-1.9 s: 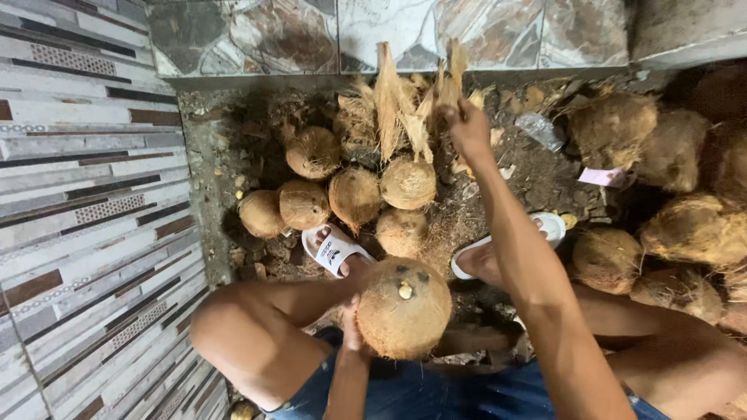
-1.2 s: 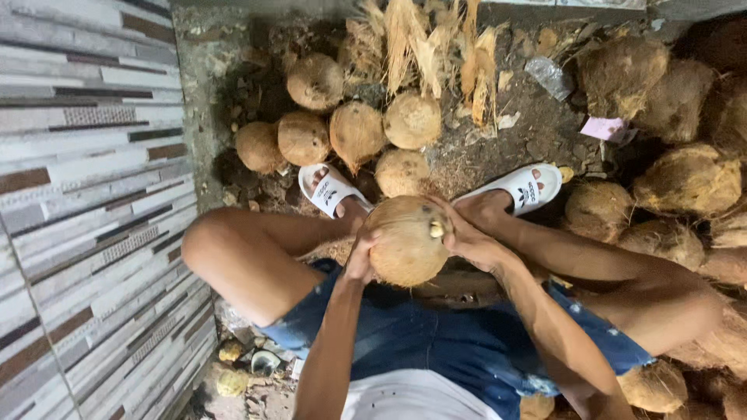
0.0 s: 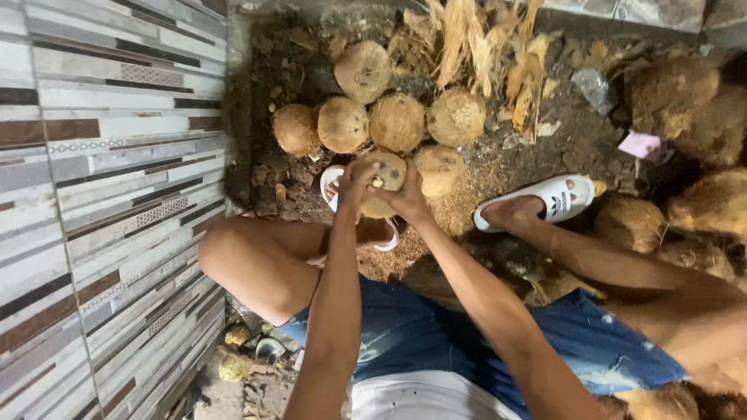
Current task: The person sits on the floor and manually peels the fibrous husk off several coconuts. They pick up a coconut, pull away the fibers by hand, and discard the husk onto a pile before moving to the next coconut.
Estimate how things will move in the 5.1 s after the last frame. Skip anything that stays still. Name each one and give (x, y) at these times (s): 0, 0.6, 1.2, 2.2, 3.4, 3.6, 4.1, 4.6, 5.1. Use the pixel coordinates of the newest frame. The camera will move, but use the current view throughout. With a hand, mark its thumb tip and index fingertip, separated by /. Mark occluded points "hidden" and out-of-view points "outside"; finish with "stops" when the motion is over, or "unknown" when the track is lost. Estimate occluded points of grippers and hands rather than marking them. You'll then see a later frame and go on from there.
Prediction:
left hand: (389, 165)/(362, 162) (381, 165)/(352, 156) (401, 166)/(390, 177) (571, 155)/(556, 166) outside outside outside outside (564, 261)/(569, 235)
right hand: (365, 189)/(405, 163) (363, 201)/(392, 167) (406, 214)/(413, 180) outside outside outside outside outside outside

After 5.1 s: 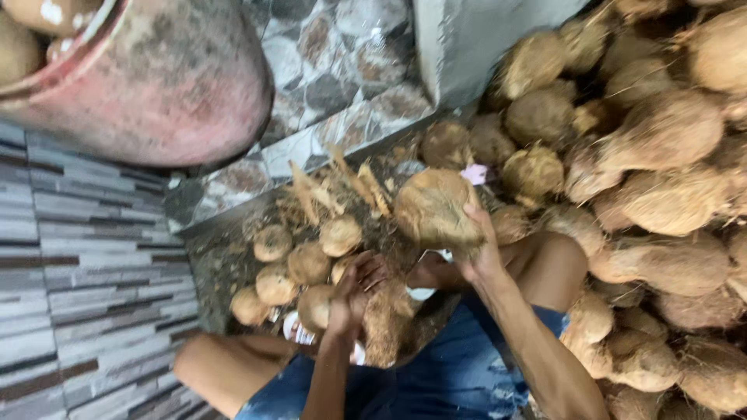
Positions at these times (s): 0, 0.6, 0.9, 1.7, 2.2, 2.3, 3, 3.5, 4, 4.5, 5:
hairy brown coconut: (438, 210) (339, 343) (339, 345) (294, 353) (321, 331) (330, 322) (338, 337) (335, 339) (321, 331) (312, 326) (319, 325)
left hand: (351, 274)/(369, 258) (293, 331)/(329, 297) (296, 345)/(312, 305) (289, 334)/(327, 296) (275, 307)/(313, 294) (297, 304)/(321, 295) (345, 339)/(338, 318) (341, 342)/(336, 306) (354, 352)/(313, 310) (348, 342)/(304, 308) (339, 370)/(297, 315)
right hand: (465, 202)/(460, 178) (356, 341)/(361, 294) (359, 317)/(360, 295) (370, 341)/(355, 310) (357, 333)/(367, 286) (370, 321)/(382, 285) (351, 318)/(356, 294) (372, 295)/(365, 293) (344, 315)/(362, 285) (359, 296)/(359, 289) (379, 279)/(380, 281)

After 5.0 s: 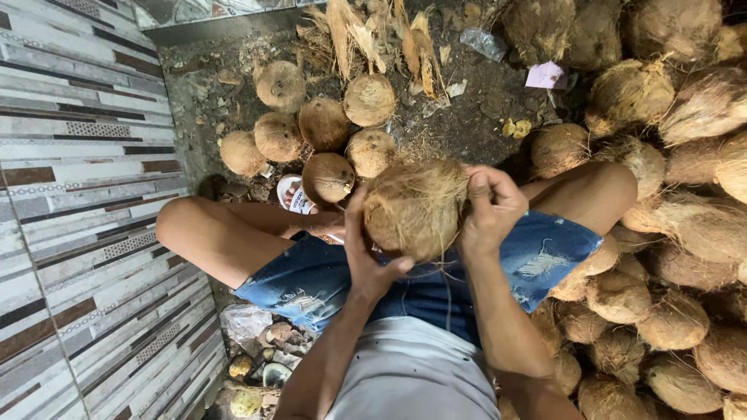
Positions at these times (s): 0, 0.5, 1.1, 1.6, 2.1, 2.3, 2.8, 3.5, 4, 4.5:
hairy brown coconut: (413, 212) (401, 224) (395, 218) (396, 228) stops
left hand: (418, 266)/(362, 190) (401, 229)/(386, 191) (384, 199)/(381, 182) (376, 211)/(358, 194) (371, 218)/(355, 208) (373, 206)/(360, 195) (376, 200)/(351, 188) (375, 191)/(352, 196) (369, 209)/(354, 196) (361, 212)/(365, 203)
right hand: (477, 174)/(471, 177) (431, 198)/(425, 182) (407, 217)/(427, 199) (427, 212)/(427, 212) (414, 219)/(422, 222) (426, 214)/(425, 218) (423, 222)/(429, 221) (424, 199)/(419, 192) (416, 201)/(417, 169) (433, 189)/(417, 187)

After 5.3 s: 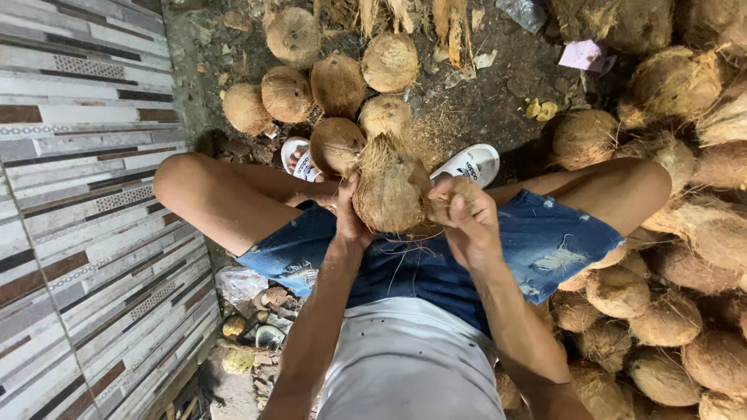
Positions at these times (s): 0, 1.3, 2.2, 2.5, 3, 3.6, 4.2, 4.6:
hairy brown coconut: (391, 190) (390, 188) (394, 181) (400, 179) (420, 181) (415, 184) (401, 174) (372, 154)
small tuft of husk fibers: (441, 204) (440, 238) (459, 222) (469, 219) (483, 217) (430, 258) (489, 222) (473, 315)
left hand: (356, 171)/(371, 162) (351, 164)/(387, 159) (344, 170)/(374, 159) (344, 170)/(384, 159) (374, 174)/(411, 167) (379, 166)/(391, 159) (354, 161)/(385, 152) (325, 161)/(350, 140)
right hand: (457, 203)/(435, 200) (417, 244)/(441, 255) (431, 230)/(464, 247) (461, 238)/(491, 231) (485, 212)/(475, 253) (405, 237)/(437, 268) (490, 227)/(496, 254) (431, 324)/(461, 333)

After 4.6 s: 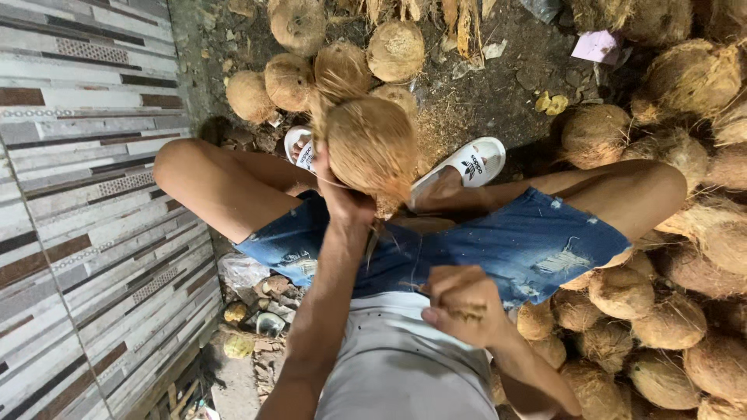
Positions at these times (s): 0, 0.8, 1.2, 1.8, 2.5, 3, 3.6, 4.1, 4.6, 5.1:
hairy brown coconut: (370, 145) (404, 211) (408, 221) (379, 208) (384, 193) (389, 209) (413, 211) (423, 226) (415, 219) (416, 213)
small tuft of husk fibers: (467, 312) (484, 215) (463, 185) (538, 129) outside outside hidden hidden hidden hidden
left hand: (321, 151)/(349, 130) (356, 201)/(393, 168) (383, 201)/(389, 170) (334, 196)/(342, 168) (344, 179)/(369, 176) (351, 196)/(370, 187) (373, 243)/(383, 191) (398, 246)/(412, 191) (389, 217)/(394, 175) (371, 257)/(380, 180)
right hand: (424, 319)/(454, 330) (479, 196)/(460, 181) (427, 191)/(436, 161) (556, 109)/(557, 99) outside outside (468, 131)/(441, 118) (449, 191)/(447, 175) (482, 164)/(456, 170) (515, 158)/(496, 167)

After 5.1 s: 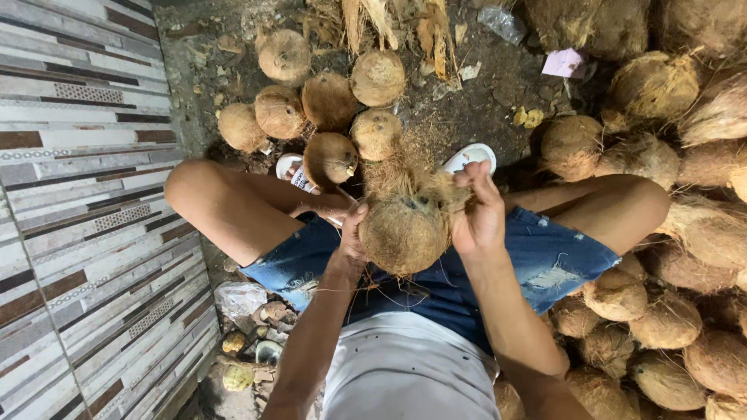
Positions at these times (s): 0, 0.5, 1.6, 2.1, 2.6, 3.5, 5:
hairy brown coconut: (404, 230) (399, 232) (397, 218) (397, 212) (383, 211) (381, 208) (393, 219)
left hand: (364, 276)/(368, 201) (372, 210)/(384, 197) (365, 209)/(391, 176) (375, 201)/(389, 194) (382, 190)/(387, 175) (347, 213)/(377, 176) (369, 199)/(377, 194)
right hand: (491, 173)/(473, 182) (419, 193)/(420, 188) (469, 176)/(461, 174) (489, 176)/(465, 171) (406, 193)/(429, 157) (432, 210)/(408, 178) (411, 235)/(415, 243)

